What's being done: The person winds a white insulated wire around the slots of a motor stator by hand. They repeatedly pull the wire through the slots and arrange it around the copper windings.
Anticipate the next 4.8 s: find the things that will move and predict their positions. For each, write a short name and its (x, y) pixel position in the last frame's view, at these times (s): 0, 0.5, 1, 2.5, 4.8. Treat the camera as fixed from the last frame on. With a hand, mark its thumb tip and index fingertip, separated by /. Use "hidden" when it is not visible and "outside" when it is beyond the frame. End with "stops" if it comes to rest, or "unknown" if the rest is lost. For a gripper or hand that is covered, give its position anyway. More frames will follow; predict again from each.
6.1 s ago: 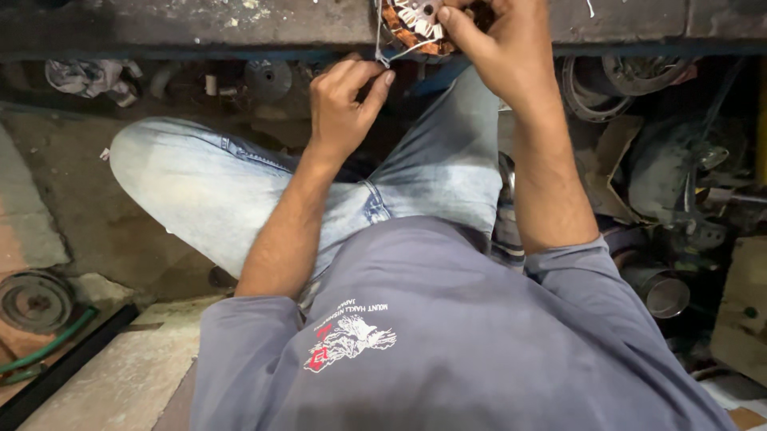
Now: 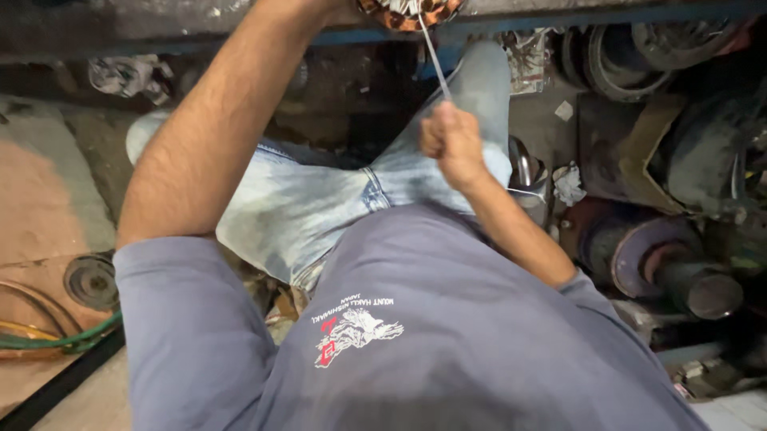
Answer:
white insulated wire: (435, 62) (481, 71) (510, 68) (467, 92) (473, 114)
right hand: (451, 102)/(448, 136) (525, 123)/(510, 155) (597, 119)/(555, 114) (538, 148)/(529, 177) (561, 157)/(563, 163)

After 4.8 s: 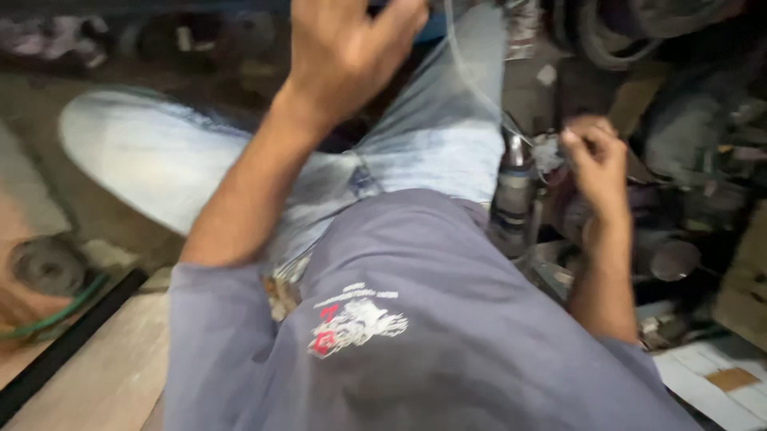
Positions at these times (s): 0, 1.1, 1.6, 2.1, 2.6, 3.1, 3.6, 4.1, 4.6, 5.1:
white insulated wire: (473, 86) (352, 104) (402, 67) (427, 16) (516, 153) (499, 150) (509, 140) (488, 131) (461, 143) (446, 133)
left hand: (420, 16)/outside (451, 142)/(435, 72) (392, 59)/(370, 80) (453, 108)/(444, 99) (458, 112)/(466, 81) (449, 105)/(456, 92) (440, 108)/(447, 100) (432, 81)/(435, 65) (449, 52)/(427, 9) outside
right hand: (564, 136)/(564, 142) (460, 122)/(461, 117) (486, 106)/(481, 98) (470, 98)/(457, 85) (470, 100)/(470, 92) (481, 84)/(485, 77) (484, 80)/(484, 70) (485, 53)/(499, 42) (461, 73)/(474, 73) outside

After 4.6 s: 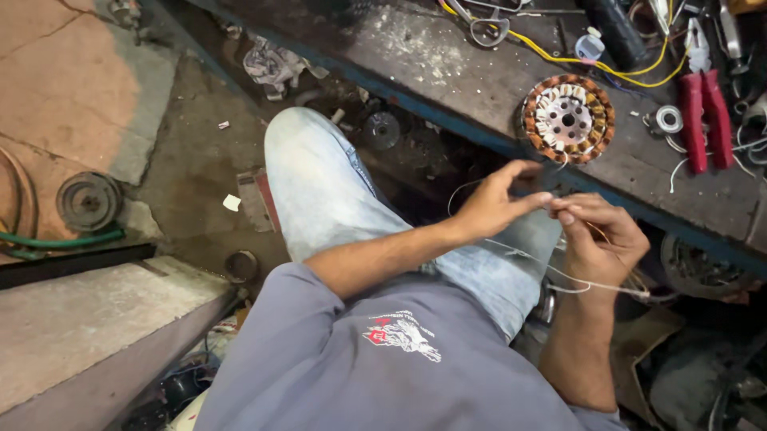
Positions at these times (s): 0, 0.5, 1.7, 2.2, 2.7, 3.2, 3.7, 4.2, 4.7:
white insulated wire: (533, 260) (520, 249) (552, 171) (552, 170) (558, 170) (561, 174) (557, 173) (554, 170) (551, 171)
left hand: (549, 197)/(544, 165) (549, 130)/(548, 129) (558, 91)/(550, 91) (558, 92)/(548, 93) (560, 93)/(551, 95) (560, 95)/(546, 97) stops
right hand: (561, 211)/(571, 215) (643, 195)/(658, 199) (595, 106)/(602, 97) (591, 114)/(593, 103) (600, 122)/(601, 114) (594, 120)/(596, 117) (592, 114)/(595, 104) (594, 129)/(600, 129) (580, 119)/(586, 114)

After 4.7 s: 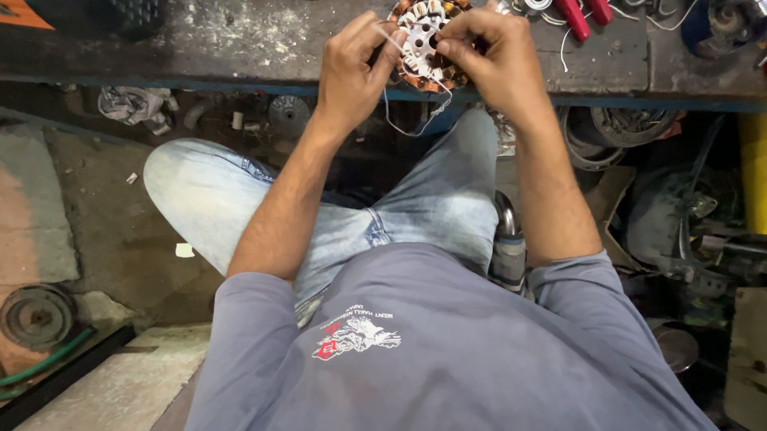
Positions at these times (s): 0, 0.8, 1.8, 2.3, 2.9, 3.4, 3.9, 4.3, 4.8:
white insulated wire: (436, 108) (440, 100) (422, 97) (427, 99) (478, 120) (469, 126) (480, 127) (481, 140) (504, 121)
motor stator with copper windings: (431, 42) (430, 39) (439, 32) (441, 33) (448, 41) (448, 41) (447, 37) (448, 43) (470, 48)
left hand: (406, 34)/(395, 38) (408, 32)/(398, 39) (410, 51)/(409, 38) (410, 64)/(408, 25) (408, 128)/(406, 93) (444, 85)/(425, 60) (431, 54)/(420, 38) (431, 47)/(424, 41) (501, 22)/(478, 62)
right hand: (441, 44)/(443, 36) (442, 34)/(446, 27) (446, 98)/(445, 81) (481, 109)/(482, 108) (548, 239)/(547, 239) (481, 167)/(484, 147) (564, 163)/(509, 186) (539, 179)/(522, 196) (558, 168)/(556, 184)

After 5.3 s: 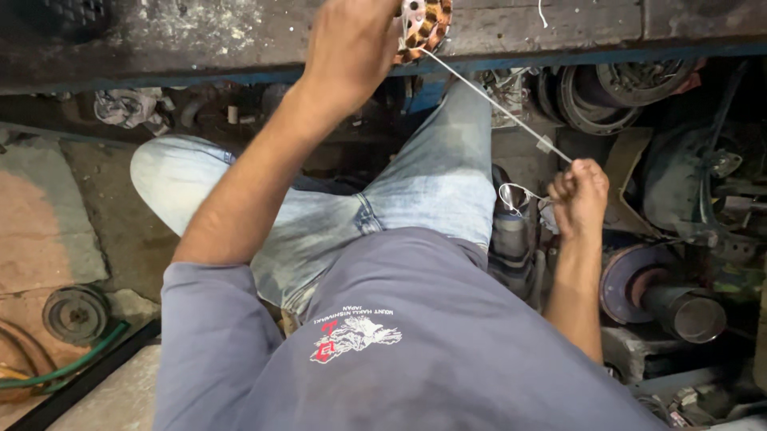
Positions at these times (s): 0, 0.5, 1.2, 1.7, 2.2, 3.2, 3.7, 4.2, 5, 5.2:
white insulated wire: (501, 108) (487, 123) (475, 121) (454, 127) (428, 99) (408, 107) (398, 139) (421, 153) (396, 107) (429, 98)
motor stator with copper windings: (413, 19) (412, 21) (409, 26) (412, 29) (405, 26) (387, 13) (371, 47) (390, 37) (366, 21) (366, 21)
left hand: (397, 20)/outside (398, 16)/(394, 16) (403, 50)/(402, 34) (391, 48)/(393, 37) (396, 64)/(394, 37) (389, 85)/(388, 43) (386, 114)/(382, 81) (415, 122)/(416, 90) (455, 159)/(447, 153) (361, 83)/(366, 107)
right hand: (578, 162)/(576, 175) (541, 198)/(540, 208) (522, 195)/(525, 203) (520, 161)/(532, 156) (408, 130)/(406, 139) (439, 128)/(438, 156) (408, 147)/(414, 170) (441, 208)/(432, 202) (476, 142)/(477, 139) (518, 155)/(512, 152)

